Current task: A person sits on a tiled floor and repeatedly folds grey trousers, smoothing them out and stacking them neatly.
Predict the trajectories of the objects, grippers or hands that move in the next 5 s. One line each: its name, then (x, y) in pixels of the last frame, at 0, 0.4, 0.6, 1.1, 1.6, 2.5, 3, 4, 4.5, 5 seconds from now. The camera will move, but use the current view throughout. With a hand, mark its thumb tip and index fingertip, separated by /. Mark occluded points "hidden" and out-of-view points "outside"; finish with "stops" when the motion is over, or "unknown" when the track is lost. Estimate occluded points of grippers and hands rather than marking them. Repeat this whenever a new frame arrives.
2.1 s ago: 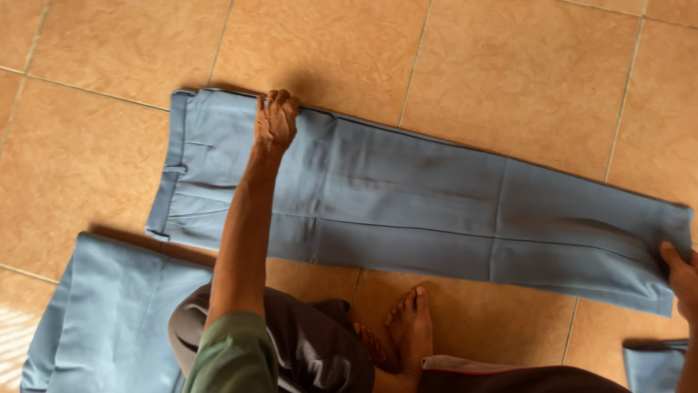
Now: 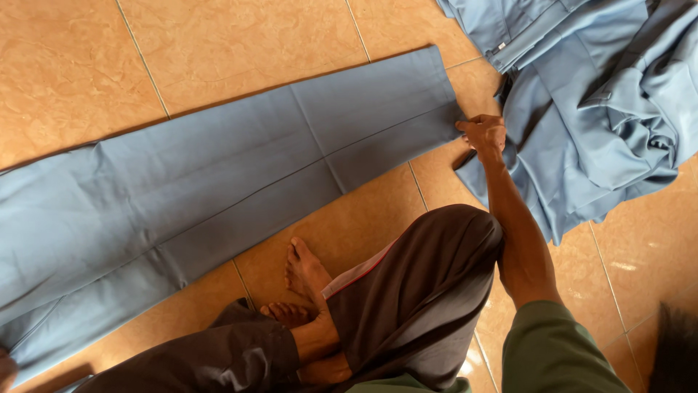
blue-grey trousers: (213, 180) (209, 186) (212, 194) (218, 203) (224, 195) (255, 176) (249, 174) (237, 182) stops
right hand: (458, 125)/(465, 124) (450, 127)/(473, 132) (454, 126)/(463, 129) (463, 113)/(467, 120) (398, 119)/(405, 86) (296, 189)/(280, 155) (376, 103)/(398, 84) (355, 118)/(371, 95) stops

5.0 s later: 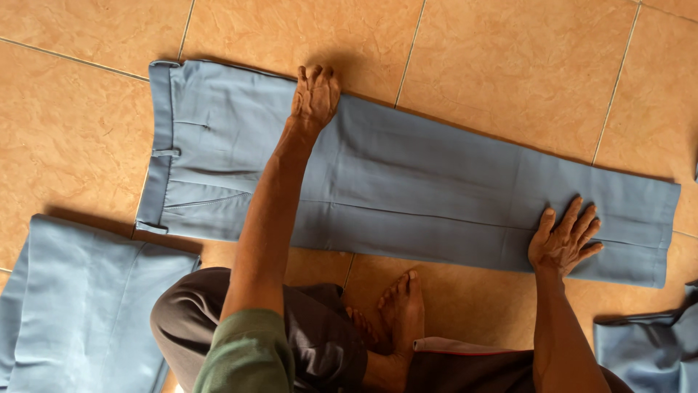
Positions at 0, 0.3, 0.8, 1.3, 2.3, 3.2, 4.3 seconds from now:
left hand: (325, 90)/(333, 83) (333, 79)/(337, 60) (327, 117)/(321, 86) (219, 168)/(203, 135) (352, 180)/(325, 158) (363, 180)/(340, 153) (410, 247)/(416, 221)
right hand: (552, 211)/(580, 200) (552, 209)/(581, 199) (553, 209)/(582, 200) (556, 212)/(583, 200) (423, 150)/(432, 121) (247, 120)/(236, 88) (618, 277)/(633, 287)

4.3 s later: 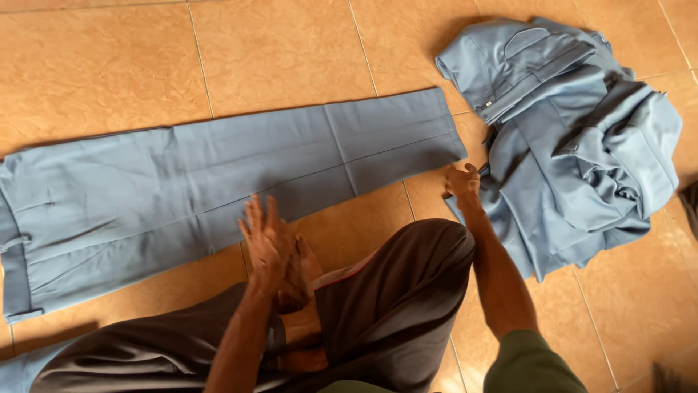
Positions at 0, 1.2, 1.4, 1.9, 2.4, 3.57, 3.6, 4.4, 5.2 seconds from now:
blue-grey trousers: (224, 183) (240, 177) (238, 175) (197, 190) (175, 196) (184, 191) (183, 192) (179, 189) (186, 191)
left hand: (279, 221)/(270, 198) (295, 232)/(290, 215) (294, 233)/(289, 221) (296, 233)/(290, 220) (287, 237)/(285, 233) (215, 209)/(203, 209) (216, 210)/(203, 211) (217, 208)/(195, 187) (242, 225)/(230, 209)
right hand: (447, 165)/(464, 167) (457, 124)/(457, 132) (460, 110)/(458, 117) (321, 109)/(325, 113) (280, 206)/(278, 189) (341, 170)/(347, 172) (340, 169)/(347, 171) (311, 178)/(320, 153) (339, 162)/(356, 155)

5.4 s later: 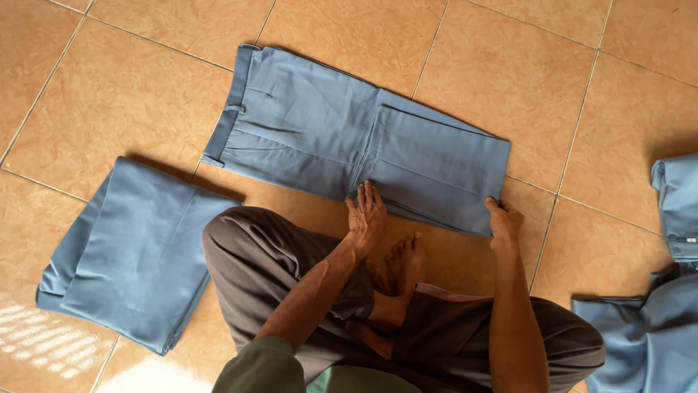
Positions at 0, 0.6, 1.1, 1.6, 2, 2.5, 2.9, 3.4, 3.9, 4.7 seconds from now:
blue-grey trousers: (358, 144) (358, 142) (372, 160) (369, 154) (361, 150) (371, 156) (382, 158) (420, 157) stops
left hand: (374, 207)/(373, 188) (391, 220)/(378, 174) (383, 205)/(380, 189) (425, 218)/(424, 203) (418, 207)/(410, 211) (427, 205)/(422, 205) (345, 176)/(335, 165) (352, 151)/(340, 143) (350, 161)/(346, 164) (346, 176)/(339, 180)
right hand: (486, 195)/(495, 197) (492, 192)/(500, 195) (523, 183)/(526, 187) (427, 112)/(433, 108) (323, 180)/(327, 163) (436, 184)/(444, 187) (443, 186)/(452, 184) (472, 195)/(481, 198) stops

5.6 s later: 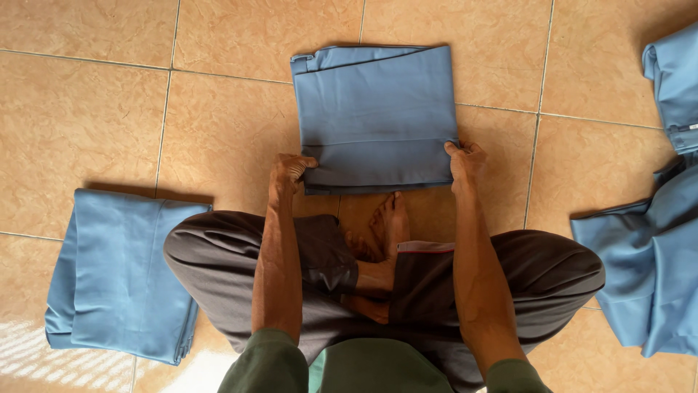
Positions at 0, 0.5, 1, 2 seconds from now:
left hand: (316, 162)/(305, 163) (318, 160)/(310, 161) (316, 171)/(307, 161) (317, 148)/(298, 134)

